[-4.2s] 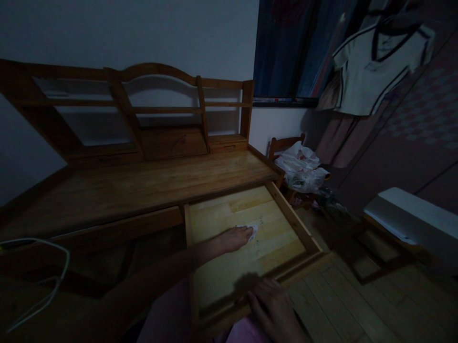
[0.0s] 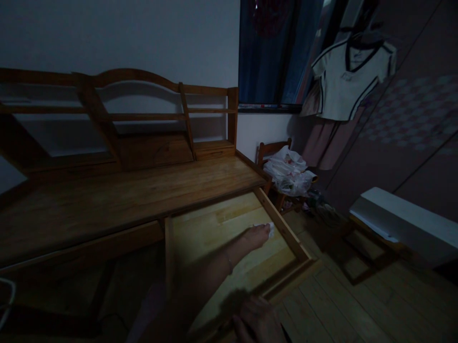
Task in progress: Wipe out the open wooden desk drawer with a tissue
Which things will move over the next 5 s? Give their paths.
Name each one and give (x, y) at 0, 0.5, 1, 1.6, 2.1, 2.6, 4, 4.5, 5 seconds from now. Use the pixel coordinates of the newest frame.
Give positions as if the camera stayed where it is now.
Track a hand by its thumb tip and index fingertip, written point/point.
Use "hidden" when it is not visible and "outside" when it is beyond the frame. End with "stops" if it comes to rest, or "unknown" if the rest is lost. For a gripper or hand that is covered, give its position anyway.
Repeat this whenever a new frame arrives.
white tissue: (270, 230) (287, 258) (255, 235) (231, 218) (231, 218) (232, 219) hidden (242, 234) hidden
left hand: (262, 237)/(268, 234) (281, 266)/(285, 263) (246, 242)/(254, 238) (229, 228)/(234, 223) unknown

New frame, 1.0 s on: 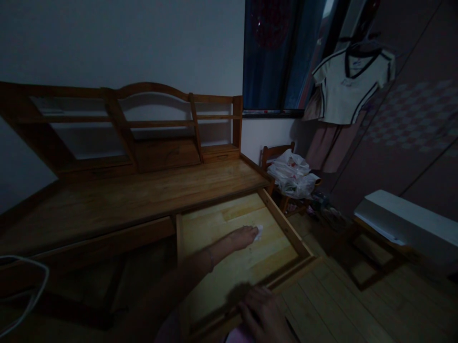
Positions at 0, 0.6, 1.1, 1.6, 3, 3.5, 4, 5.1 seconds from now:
white tissue: (258, 232) (236, 215) (236, 216) (237, 216) hidden (247, 230) hidden (242, 225)
left hand: (251, 238)/(258, 234) (234, 224)/(239, 220) unknown

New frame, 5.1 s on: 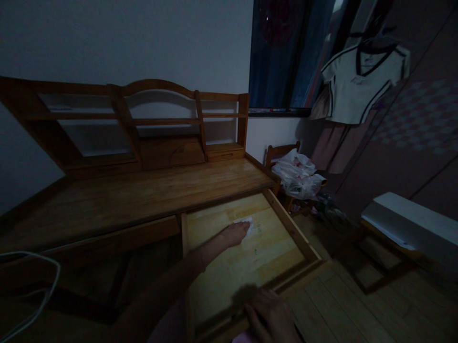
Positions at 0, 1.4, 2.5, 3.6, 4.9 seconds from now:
white tissue: (248, 226) hidden (278, 254) (267, 252) (267, 242)

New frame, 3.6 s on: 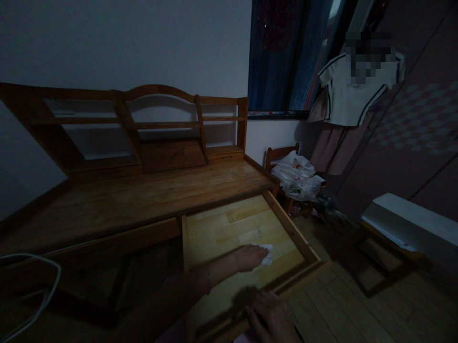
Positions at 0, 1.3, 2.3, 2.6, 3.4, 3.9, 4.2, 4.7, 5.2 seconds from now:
white tissue: (266, 253) (267, 244) (295, 256) (297, 259) (291, 264) (285, 267) (283, 270) (278, 273) (273, 279)
left hand: (259, 262)/(268, 254) (262, 253)/(268, 246) (292, 266)/(294, 262) (294, 268)/(299, 265) (287, 276)/(295, 271) (282, 281)/(288, 275) (277, 282)/(287, 276) (272, 287)/(281, 279) (267, 297)/(274, 289)

